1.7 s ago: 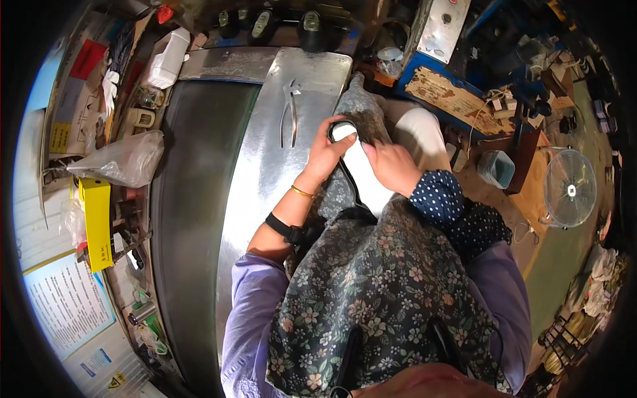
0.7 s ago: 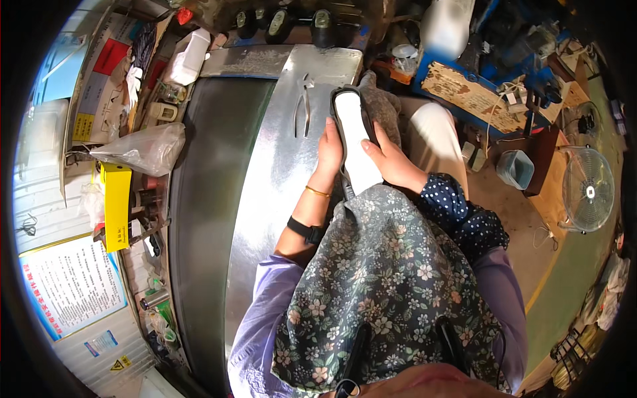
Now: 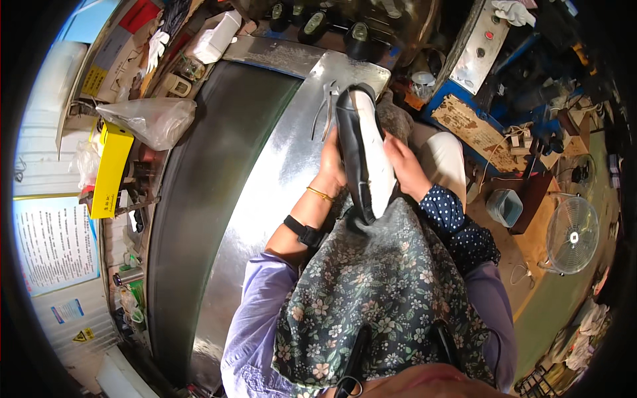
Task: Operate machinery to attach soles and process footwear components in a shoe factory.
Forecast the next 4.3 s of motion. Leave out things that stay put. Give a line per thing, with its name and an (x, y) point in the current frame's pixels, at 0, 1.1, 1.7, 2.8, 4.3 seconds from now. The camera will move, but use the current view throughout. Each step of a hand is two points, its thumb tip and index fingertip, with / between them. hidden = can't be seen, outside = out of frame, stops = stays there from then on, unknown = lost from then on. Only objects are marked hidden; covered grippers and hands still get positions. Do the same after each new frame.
black leather shoe on a last with white insole: (364, 152) (597, 98) (598, 99) hidden (602, 81)
left hand: (335, 127)/(362, 128) (368, 174)/(373, 170) (369, 166)/(373, 164) (364, 163)/(368, 165) (364, 160)/(370, 163)
right hand: (386, 139)/(380, 126) (570, 108)/(580, 91) (579, 96)/(577, 92) (578, 78)/(584, 67) (585, 77)/(594, 73)

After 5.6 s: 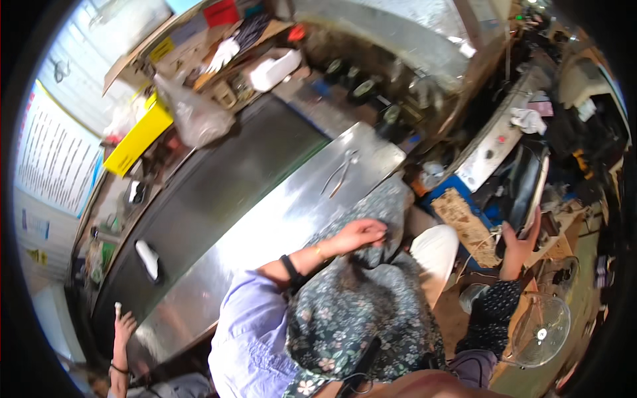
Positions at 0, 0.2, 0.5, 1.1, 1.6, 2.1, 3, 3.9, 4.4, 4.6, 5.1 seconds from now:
black leather shoe on a last with white insole: (526, 191) (398, 193) (352, 226) (433, 173) (397, 111) (393, 116) stops
black leather shoe on a last with white insole: (148, 261) (148, 261) (148, 261) (148, 261) (148, 261) (148, 261) (171, 243) (381, 245) (384, 239) stops
left hand: (380, 232)/(387, 231) (368, 190)/(389, 189) (361, 237)/(365, 206) (327, 219)/(322, 197) (327, 214)/(322, 192) (319, 212)/(318, 193) (182, 238)/(184, 241) (379, 230)/(373, 191) (378, 219)/(375, 189) (385, 213)/(385, 192) (386, 215)/(382, 197)
right hand: (507, 225)/(536, 206) (393, 243)/(425, 206) (404, 220)/(384, 208) (460, 198)/(457, 189) (392, 127)/(400, 123) (362, 217)/(359, 214) (362, 219)/(357, 215) (381, 210)/(381, 196) (391, 231)/(394, 220) (402, 236)/(399, 237) (390, 228)/(397, 230)

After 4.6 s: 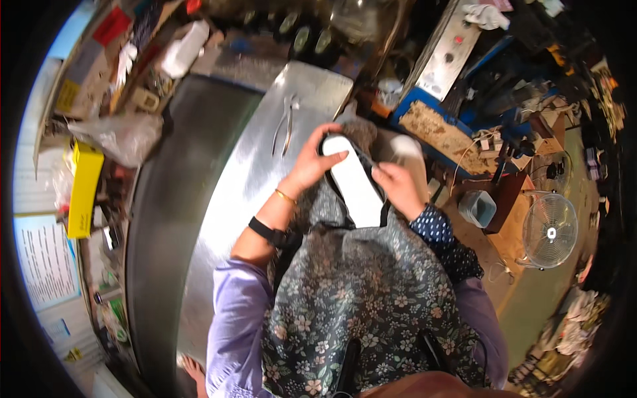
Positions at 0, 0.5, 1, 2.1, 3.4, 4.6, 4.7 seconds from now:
black leather shoe on a last with white insole: (354, 183) (352, 182) (350, 184) (313, 151) (568, 93) (567, 77) (568, 75)
left hand: (346, 156)/(339, 131) (349, 156)/(338, 137) (344, 155)/(340, 136) (260, 145)/(287, 135) (340, 183)/(342, 181) stops
right hand: (376, 174)/(372, 175) (359, 168)/(368, 166) (369, 177)/(366, 169) (336, 166)/(329, 137) (557, 112)/(569, 95) (544, 85)/(555, 73) (545, 83)/(556, 71)

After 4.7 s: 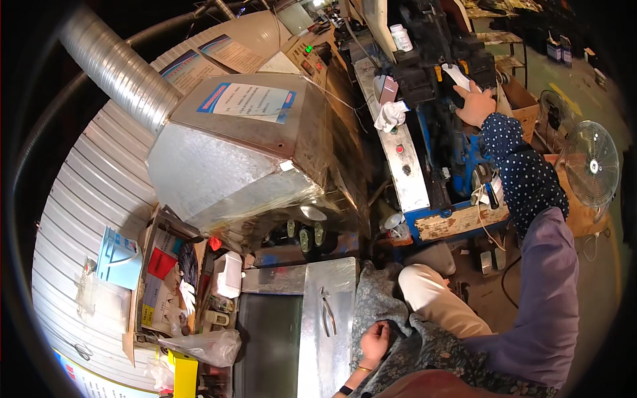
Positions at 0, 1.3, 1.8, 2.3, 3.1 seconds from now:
black leather shoe on a last with white insole: (460, 83) hidden hidden hidden (466, 134)

